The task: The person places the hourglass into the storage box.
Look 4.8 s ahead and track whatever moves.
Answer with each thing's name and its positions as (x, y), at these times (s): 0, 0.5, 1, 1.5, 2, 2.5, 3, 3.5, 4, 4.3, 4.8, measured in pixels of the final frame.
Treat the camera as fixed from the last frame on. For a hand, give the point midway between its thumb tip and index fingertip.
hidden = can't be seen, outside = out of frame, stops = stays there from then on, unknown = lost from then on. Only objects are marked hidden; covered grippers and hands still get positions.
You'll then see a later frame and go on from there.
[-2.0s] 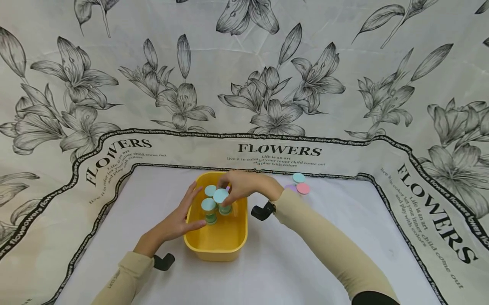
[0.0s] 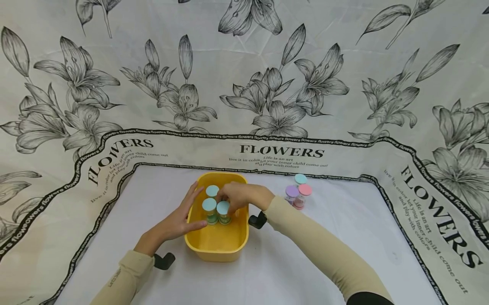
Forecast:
pink hourglass: (303, 196) (303, 196) (303, 196) (303, 196) (303, 196) (303, 196) (303, 197) (304, 198) (311, 198) (314, 191) (312, 179)
right hand: (231, 210) (231, 205) (242, 187) (278, 174) (312, 175) (318, 184) (312, 190) (311, 191) (318, 187) (322, 182) (319, 169)

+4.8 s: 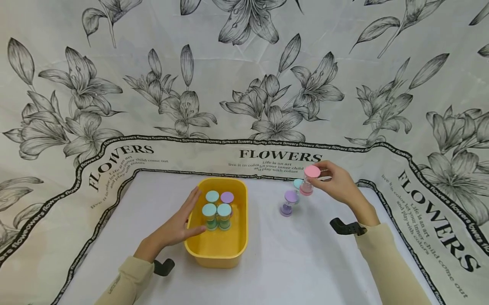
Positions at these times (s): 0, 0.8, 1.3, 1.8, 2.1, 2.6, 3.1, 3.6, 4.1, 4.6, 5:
pink hourglass: (309, 180) (276, 178) (255, 183) (233, 195) (222, 205) (212, 219) (211, 223) (209, 226) (207, 230) stops
left hand: (212, 207) (212, 213) stops
right hand: (317, 172) (282, 172) (263, 178) (242, 189) (230, 200) (219, 216) (217, 220) (216, 222) (213, 226) stops

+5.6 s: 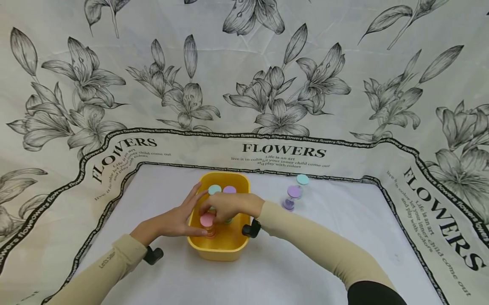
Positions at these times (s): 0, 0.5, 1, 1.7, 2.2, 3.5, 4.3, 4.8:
purple hourglass: (291, 198) (291, 198) (291, 198) (291, 198) (291, 198) (284, 200) (268, 190) (261, 184)
right hand: (215, 219) (220, 210) (256, 178) (305, 175) (308, 187) (293, 192) (279, 182) (271, 176)

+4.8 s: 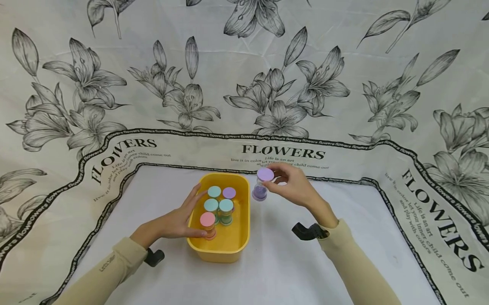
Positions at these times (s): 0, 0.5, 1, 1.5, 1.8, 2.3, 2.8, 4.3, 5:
purple hourglass: (263, 184) (254, 187) (241, 197) (226, 212) (221, 217) (223, 224) (223, 228) (225, 222) (225, 222)
right hand: (271, 177) (262, 180) (248, 192) (234, 208) (230, 215) (232, 219) (231, 223) (243, 193) (302, 167)

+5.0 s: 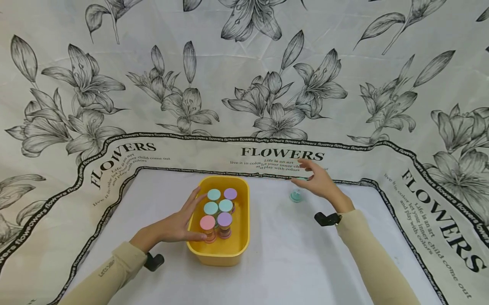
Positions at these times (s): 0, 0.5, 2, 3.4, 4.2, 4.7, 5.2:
mint green hourglass: (298, 191) (298, 191) (294, 189) (248, 183) (226, 218) (222, 235) (220, 241)
right hand: (302, 169) (309, 178) (301, 180) (256, 177) (234, 213) (229, 232) (228, 240)

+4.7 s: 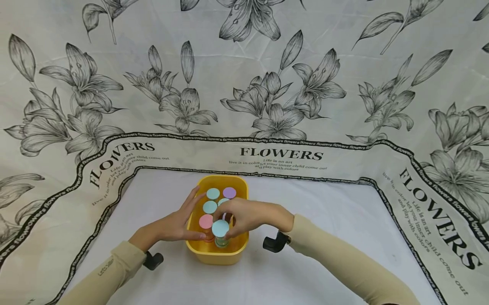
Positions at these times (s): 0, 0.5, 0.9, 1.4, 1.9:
right hand: (228, 231) (227, 239) (227, 241) (228, 238) (231, 229)

